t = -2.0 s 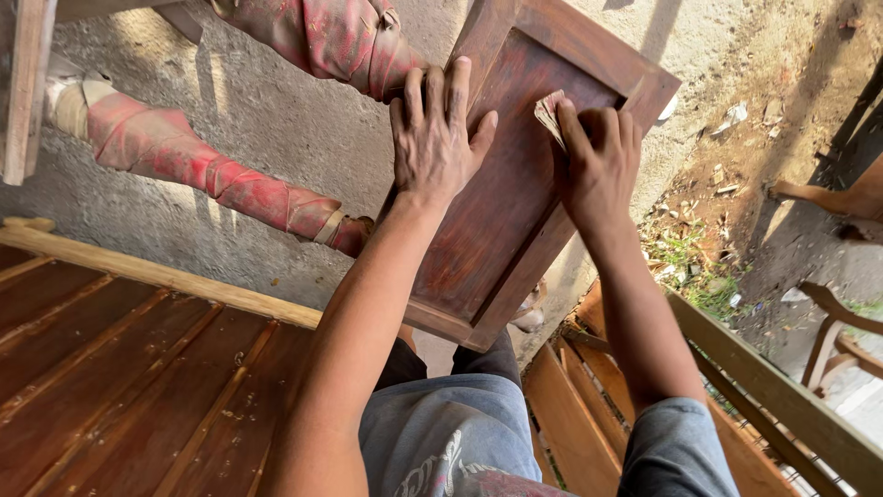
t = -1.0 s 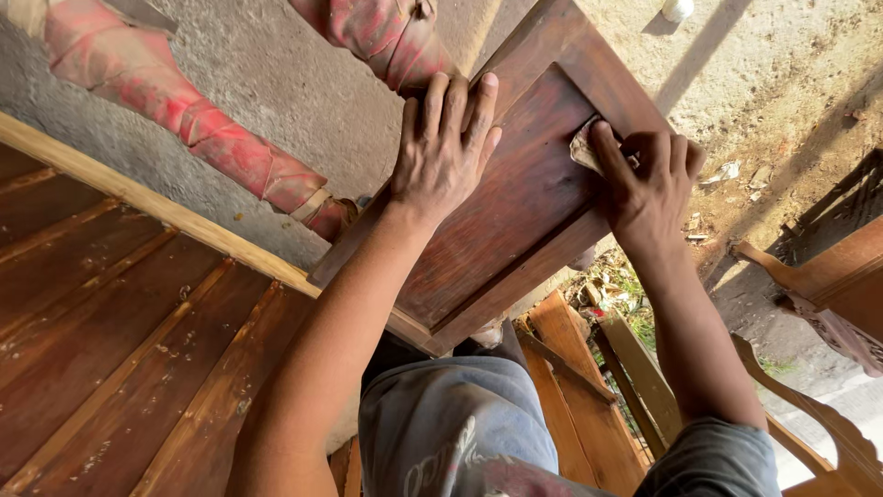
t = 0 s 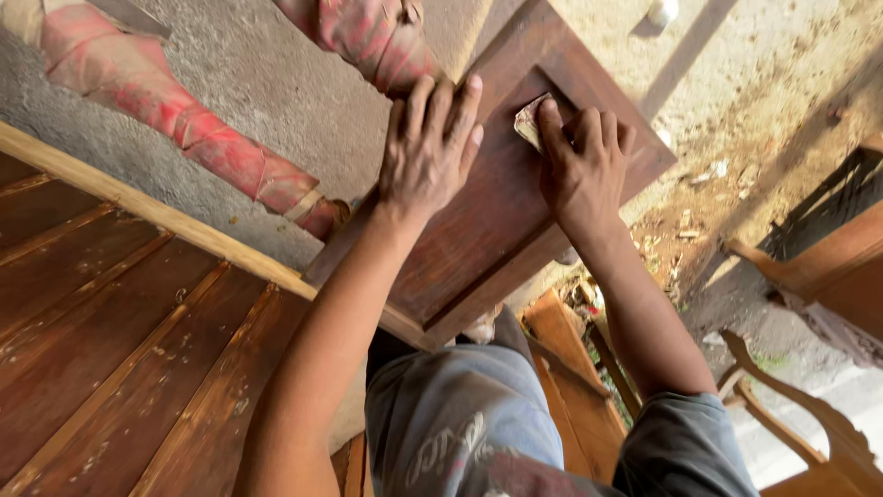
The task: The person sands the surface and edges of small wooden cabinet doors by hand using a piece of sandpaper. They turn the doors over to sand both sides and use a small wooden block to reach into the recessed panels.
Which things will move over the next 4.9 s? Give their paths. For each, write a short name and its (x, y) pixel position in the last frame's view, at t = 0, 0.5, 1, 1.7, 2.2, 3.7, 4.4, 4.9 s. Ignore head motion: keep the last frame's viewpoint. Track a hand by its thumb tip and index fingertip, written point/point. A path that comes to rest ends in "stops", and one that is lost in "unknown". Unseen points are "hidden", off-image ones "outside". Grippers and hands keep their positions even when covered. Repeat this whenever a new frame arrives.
small wooden cabinet door: (490, 182) (524, 194) (531, 214) (512, 198) (508, 192) (518, 207) (520, 205) (513, 201)
folded piece of sandpaper: (533, 121) (548, 167) (482, 186) (515, 122) (551, 81) (487, 150) (500, 129) (564, 63)
left hand: (476, 125)/(475, 74) (475, 120)/(495, 76) (473, 109)/(498, 77) (463, 103)/(482, 60) (458, 92)/(473, 48) (469, 100)/(486, 62) (466, 99)/(486, 60) (467, 95)/(486, 54)
right hand: (560, 137)/(544, 110) (532, 174)/(537, 163) (485, 174)/(494, 159) (515, 99)/(520, 112) (526, 86)/(541, 102) (490, 130)/(495, 142) (503, 111)/(509, 105) (556, 61)/(558, 76)

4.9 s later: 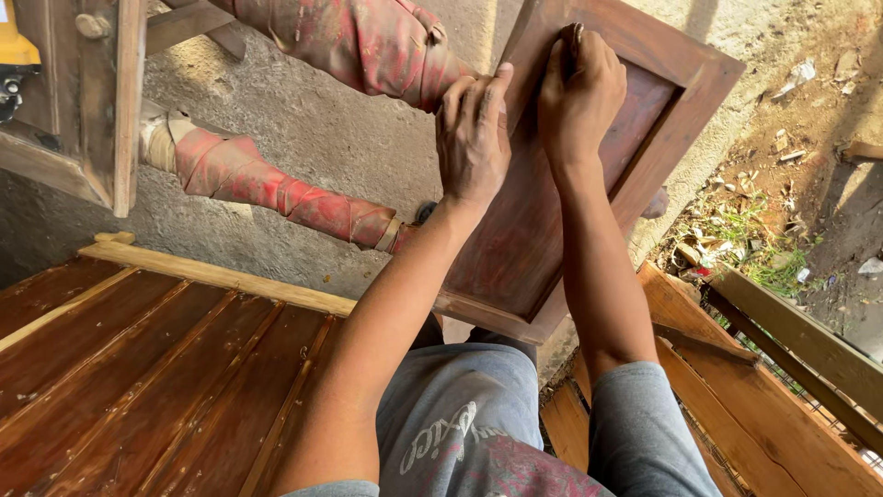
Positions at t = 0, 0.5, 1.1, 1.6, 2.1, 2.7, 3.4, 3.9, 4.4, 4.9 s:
small wooden cabinet door: (568, 173) (566, 167) (561, 166) (554, 168) (562, 163) (574, 156) (542, 177) (546, 173) stops
folded piece of sandpaper: (574, 37) (621, 86) (632, 82) (629, 89) (635, 90) (629, 101) (645, 66) (571, 37) (605, 44) (633, 39)
left hand: (497, 98)/(503, 58) (506, 98)/(496, 60) (536, 27)/outside (528, 19)/(530, 21) unknown
right hand: (566, 38)/(572, 50) (612, 95)/(619, 101) (624, 86)/(631, 91) (620, 95)/(631, 91) (624, 99)/(632, 93) (617, 108)/(625, 95) (619, 51)/(645, 58) (564, 35)/(585, 39) (611, 47)/(615, 35) (633, 39)/(629, 37)

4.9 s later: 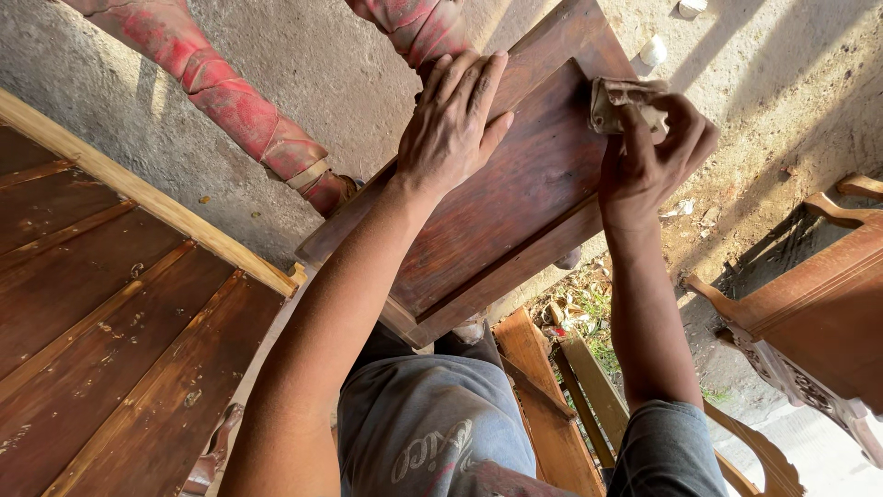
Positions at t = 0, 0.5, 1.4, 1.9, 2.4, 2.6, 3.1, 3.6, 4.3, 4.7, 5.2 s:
folded piece of sandpaper: (625, 108) (626, 64) (526, 70) (551, 53) (573, 16) (587, 62) (572, 23) (599, 14) (583, 13) outside outside
left hand: (512, 114)/(496, 48) (509, 106)/(493, 46) (486, 85)/(482, 26) (495, 91)/(488, 31) (485, 90)/(485, 48) (506, 93)/(485, 43) (502, 87)/(491, 41) (469, 67)/(478, 17) (469, 62)/(474, 7) stops
right hand: (624, 108)/(624, 103) (632, 84)/(629, 93) (615, 56)/outside (576, 86)/(550, 33) (568, 58)/(564, 8) (561, 79)/(574, 34) (554, 60)/(569, 7) (577, 52)/(571, 2) (596, 17)/outside (559, 23)/outside (554, 34)/outside

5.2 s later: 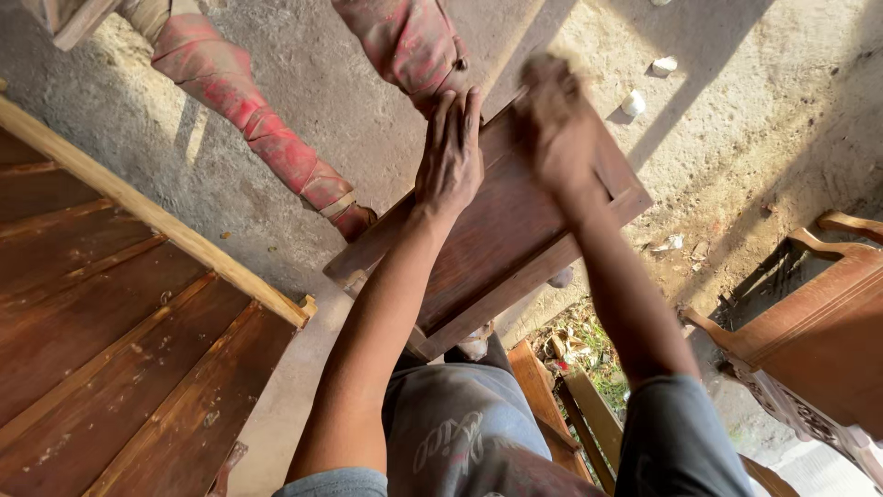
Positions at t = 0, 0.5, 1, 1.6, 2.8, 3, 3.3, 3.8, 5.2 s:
small wooden cabinet door: (493, 218) (494, 221) (509, 214) (531, 207) (459, 239) (437, 247) (444, 238) (454, 221) (476, 211)
folded piece of sandpaper: (549, 76) (568, 77) (532, 116) (423, 202) (387, 349) (505, 296) (447, 308) (521, 262) (462, 270)
left hand: (469, 136)/(471, 89) (468, 132)/(472, 86) (480, 130)/(476, 92) (393, 308)/(389, 296) (389, 208)/(365, 154) (392, 200)/(366, 154) (396, 200)/(373, 154) (455, 224)/(473, 191) (466, 215)/(485, 181)
right hand: (535, 108)/(521, 76) (539, 98)/(548, 59) (496, 141)/(505, 105) (410, 238)/(401, 204) (364, 375)/(362, 349) (466, 311)/(471, 289) (422, 337)/(427, 311) (482, 280)/(491, 255) (447, 299)/(458, 269)

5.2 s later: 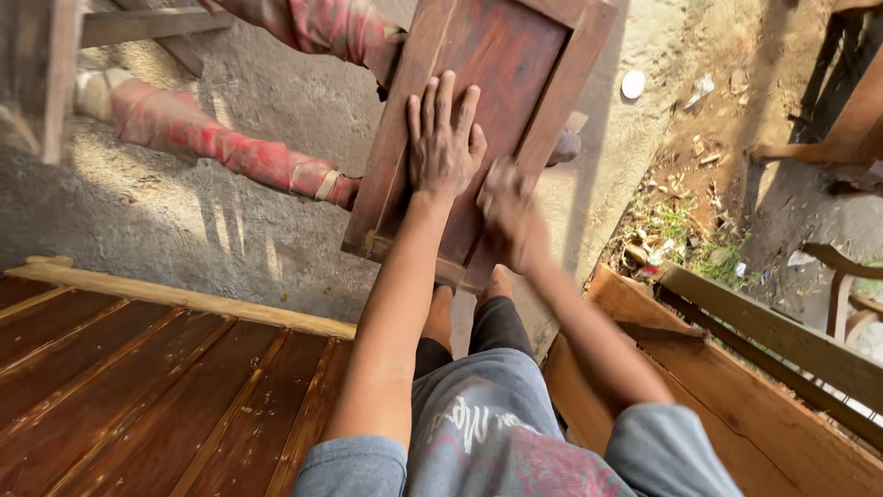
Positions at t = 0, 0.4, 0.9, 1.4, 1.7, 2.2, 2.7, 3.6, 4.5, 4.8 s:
small wooden cabinet door: (479, 117) (442, 132) (405, 112) (404, 131) (430, 161) (486, 147) (491, 128) (482, 133) (495, 115) (469, 109)
folded piece of sandpaper: (502, 182) (547, 208) (600, 239) (650, 268) (678, 198) (613, 164) (558, 87) (477, 179) (461, 239) (438, 219)
left hand: (473, 128)/(470, 86) (459, 142)/(450, 108) (459, 195)/(454, 154) (454, 209)/(449, 169) (478, 242)/(456, 194) (462, 270)/(450, 220) (443, 273)/(404, 263) (439, 279)/(399, 276) (424, 290)/(398, 279) (409, 293)/(388, 283)
right hand: (505, 214)/(498, 183) (523, 333)/(522, 314) (599, 394)/(587, 403) (653, 257)/(637, 266) (690, 188)/(672, 188) (620, 196)/(594, 171) (528, 146)/(500, 128) (518, 163)/(496, 142) (471, 264)/(444, 262) (464, 234)/(431, 238)

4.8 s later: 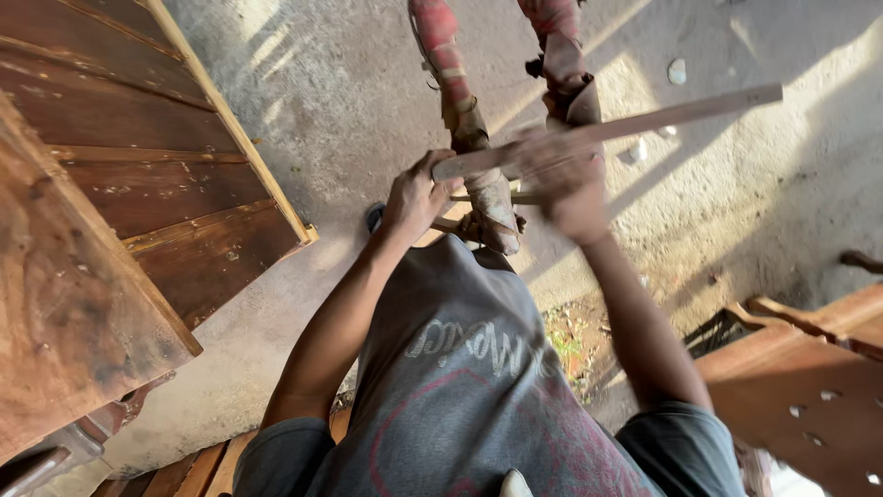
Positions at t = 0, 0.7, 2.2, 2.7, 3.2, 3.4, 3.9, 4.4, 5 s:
small wooden cabinet door: (607, 133) (584, 129) (508, 107) (518, 96) (518, 96) (528, 108) (544, 100) stops
folded piece of sandpaper: (544, 152) hidden (508, 366) (490, 182) (513, 159) (517, 160) (544, 142) (536, 147) (525, 153)
left hand: (459, 180)/(452, 162) (450, 162)/(441, 144) (402, 140)/(375, 121) (478, 181)/(479, 182) (510, 140)/(510, 135) (541, 113)/(559, 90) (547, 107)/(568, 85) stops
right hand: (543, 178)/(526, 158) (548, 299)/(544, 338) (511, 356)/(502, 357) (479, 194)/(483, 191) (511, 158)/(512, 165) (520, 157)/(523, 167) (559, 134)/(560, 144) (580, 126)/(580, 136) (538, 144)/(542, 152)

